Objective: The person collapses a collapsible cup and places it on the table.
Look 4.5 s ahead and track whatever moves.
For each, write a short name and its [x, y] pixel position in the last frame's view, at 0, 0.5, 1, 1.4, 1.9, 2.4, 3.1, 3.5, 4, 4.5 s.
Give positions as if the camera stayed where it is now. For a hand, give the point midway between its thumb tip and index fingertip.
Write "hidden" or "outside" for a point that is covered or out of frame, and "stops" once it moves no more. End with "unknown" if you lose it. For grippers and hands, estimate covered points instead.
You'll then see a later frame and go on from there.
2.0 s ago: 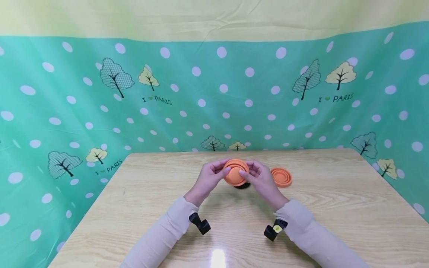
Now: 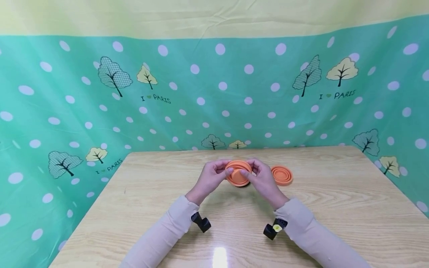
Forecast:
orange collapsible cup: [238, 173] [238, 173] [240, 177] [238, 178] [237, 177] [237, 175] [236, 174] [234, 175] [222, 169] [213, 172]
left hand: [232, 166] [233, 167] [231, 170] [230, 174] [230, 177] [230, 177] [227, 169] [230, 174] [218, 168] [209, 171]
right hand: [238, 168] [239, 167] [238, 173] [235, 176] [236, 171] [236, 169] [234, 170] [233, 173] [243, 170] [274, 164]

